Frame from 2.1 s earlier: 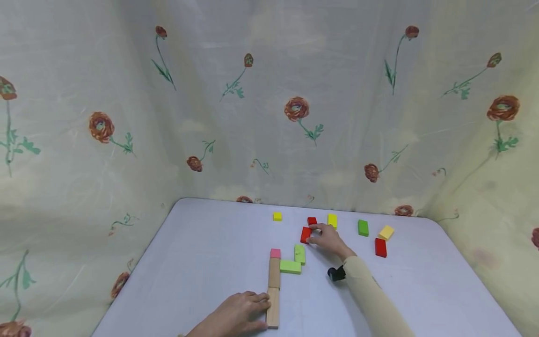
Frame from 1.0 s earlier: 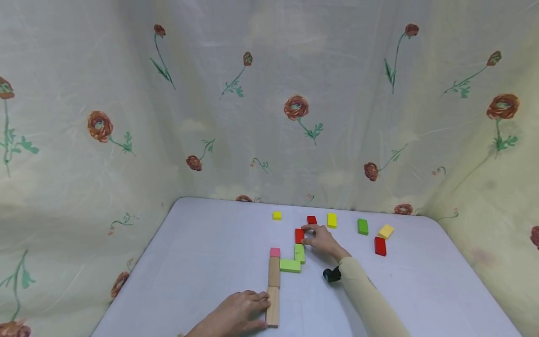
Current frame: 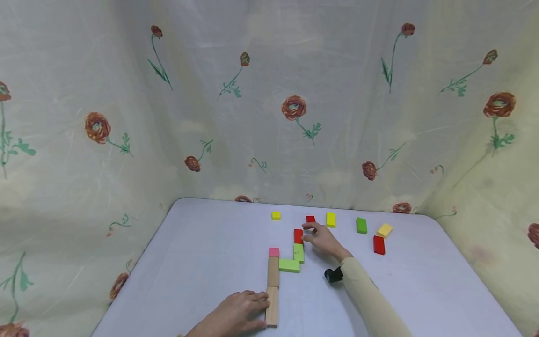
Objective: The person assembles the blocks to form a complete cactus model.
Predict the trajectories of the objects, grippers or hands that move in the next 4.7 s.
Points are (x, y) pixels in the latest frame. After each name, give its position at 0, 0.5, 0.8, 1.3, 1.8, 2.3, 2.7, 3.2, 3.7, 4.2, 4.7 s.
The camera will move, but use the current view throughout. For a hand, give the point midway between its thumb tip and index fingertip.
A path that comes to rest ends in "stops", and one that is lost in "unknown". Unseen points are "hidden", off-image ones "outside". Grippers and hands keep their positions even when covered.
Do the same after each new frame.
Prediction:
dark red rectangular block: (379, 244) (379, 244) (379, 244) (379, 244) (379, 244) (367, 247) (348, 247) (323, 240) (294, 230) (281, 234) (276, 237)
right hand: (306, 228) (333, 224) (360, 228) (379, 237) (381, 239) (370, 242) (351, 242) (328, 235) (299, 226) (287, 228) (283, 232)

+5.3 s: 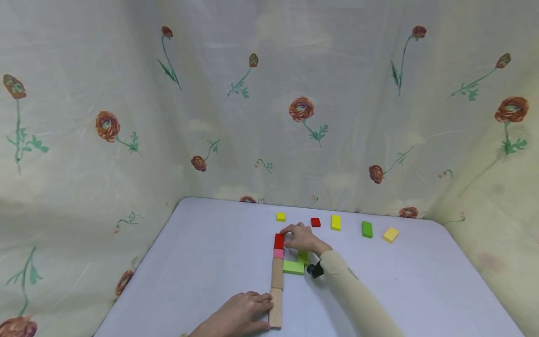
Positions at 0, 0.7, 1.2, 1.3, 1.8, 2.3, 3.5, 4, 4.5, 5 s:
pale yellow rectangular block: (391, 234) (391, 234) (391, 234) (391, 234) (391, 234) (391, 235) (379, 240) (362, 245) (336, 235) (303, 224)
right hand: (287, 235) (299, 223) (346, 216) (357, 216) (389, 222) (394, 228) (379, 237) (363, 241) (338, 231) (307, 220)

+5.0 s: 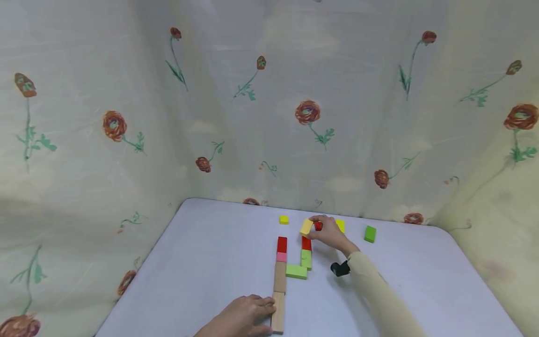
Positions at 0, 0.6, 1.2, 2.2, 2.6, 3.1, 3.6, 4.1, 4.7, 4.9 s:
pale yellow rectangular block: (307, 227) (292, 226) (288, 227) (284, 228) stops
left hand: (281, 312) (282, 311) (283, 311) (282, 311) (282, 311) (283, 311) (283, 312) (283, 311) (283, 262) (279, 227)
right hand: (310, 224) (296, 222) (293, 224) (290, 225) (288, 225) (290, 222) (303, 222) (311, 241) stops

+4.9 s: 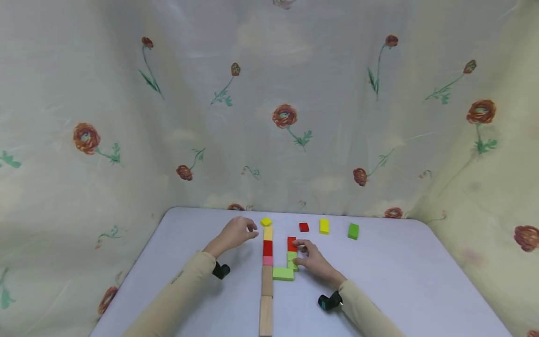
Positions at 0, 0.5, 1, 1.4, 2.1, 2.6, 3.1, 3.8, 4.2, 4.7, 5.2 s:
left hand: (265, 231) (268, 219) (273, 220) (272, 219) (273, 220) (273, 220) (273, 230) (275, 298) stops
right hand: (297, 246) (297, 247) (298, 247) (298, 247) (298, 248) (298, 248) (297, 247) (298, 247) (318, 231) (359, 222) (357, 227)

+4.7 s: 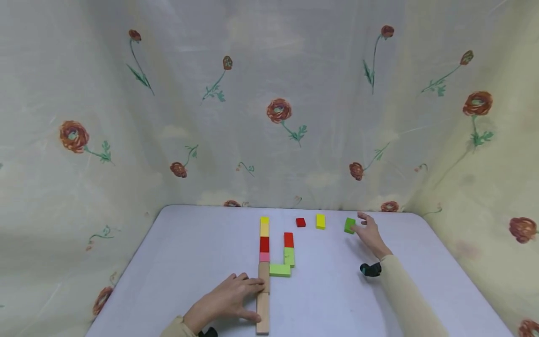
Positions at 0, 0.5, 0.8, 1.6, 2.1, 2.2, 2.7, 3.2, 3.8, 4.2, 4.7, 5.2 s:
green rectangular block: (349, 226) (350, 225) (349, 227) (326, 219) (275, 232) (267, 237) (250, 253) (248, 257) (246, 256) (245, 259) (246, 264) (247, 265)
right hand: (355, 216) (354, 221) (352, 223) (330, 217) (282, 228) (274, 232) (258, 246) (256, 250) (253, 250) (254, 253) (257, 258) (257, 258)

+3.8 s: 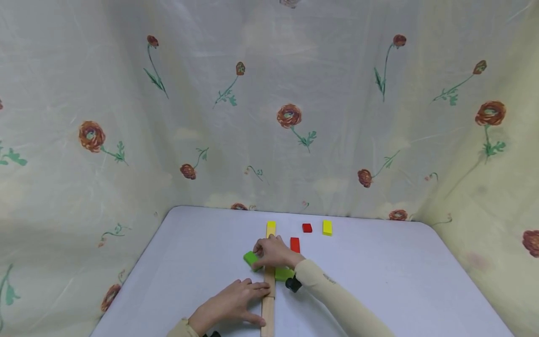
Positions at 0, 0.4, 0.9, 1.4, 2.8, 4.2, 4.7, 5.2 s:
right hand: (259, 254) (260, 257) (262, 262) (263, 262) (300, 223) (330, 224) (329, 227) (330, 228)

